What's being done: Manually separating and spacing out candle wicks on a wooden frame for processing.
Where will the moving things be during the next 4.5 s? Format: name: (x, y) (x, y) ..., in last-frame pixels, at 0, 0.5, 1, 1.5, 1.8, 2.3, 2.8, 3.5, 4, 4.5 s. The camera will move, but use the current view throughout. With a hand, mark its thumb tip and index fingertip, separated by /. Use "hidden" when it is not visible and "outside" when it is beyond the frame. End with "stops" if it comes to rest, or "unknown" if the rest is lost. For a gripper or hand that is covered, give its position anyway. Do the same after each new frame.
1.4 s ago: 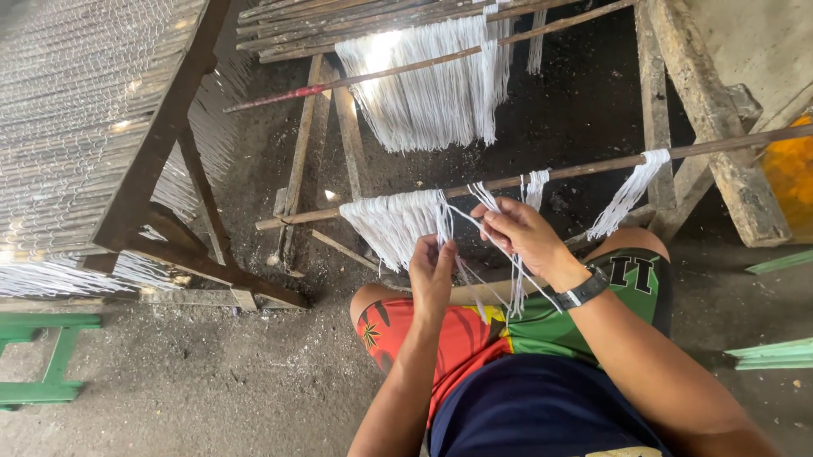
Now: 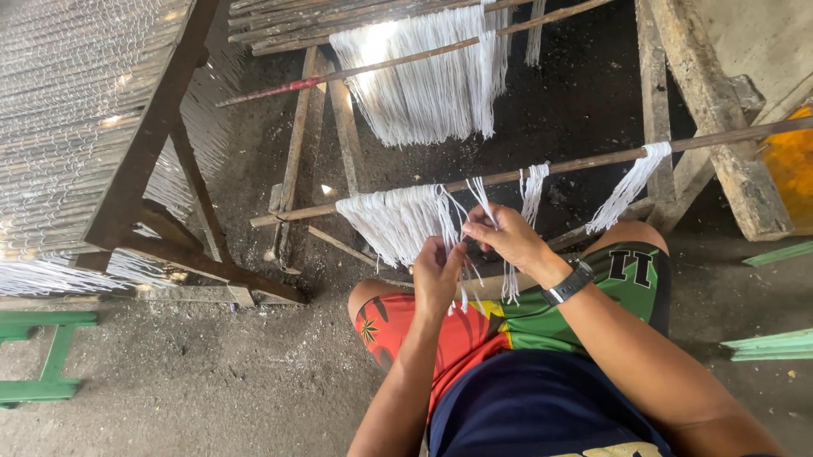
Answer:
small bunch of white candle wicks: (488, 213) (489, 215) (486, 215) (487, 226) (489, 213) (502, 219) (484, 205) (496, 229) stops
left hand: (462, 247)/(457, 249) (456, 247)/(453, 246) (463, 246)/(452, 252) (448, 280)/(447, 282) (449, 262)/(450, 258) (477, 238)/(474, 220) (486, 222)/(486, 218) (495, 236)/(499, 237) (508, 236)/(507, 237) (509, 240)/(508, 240)
right hand: (465, 228)/(467, 225) (466, 232)/(464, 227) (461, 232)/(462, 234) (462, 234)/(463, 236) (469, 228)/(470, 227) (494, 231)/(488, 221) (493, 226)/(486, 229) (510, 245)/(507, 236) stops

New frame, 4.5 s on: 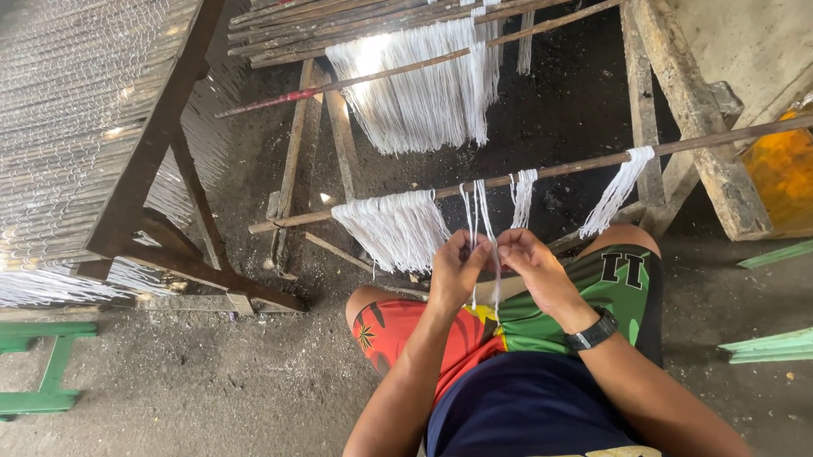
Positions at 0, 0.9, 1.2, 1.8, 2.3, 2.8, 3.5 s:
left hand: (495, 246)/(495, 246) (499, 252)/(492, 251) (489, 253)/(488, 253) (497, 250)/(490, 253) (466, 245)/(465, 243) (467, 243)/(469, 234) (485, 226)/(477, 210)
right hand: (499, 250)/(499, 245) (486, 268)/(491, 256) (497, 256)/(497, 255) (495, 254)/(496, 258) (514, 239)/(517, 242) (502, 246)/(505, 246) (532, 220)/(533, 202)

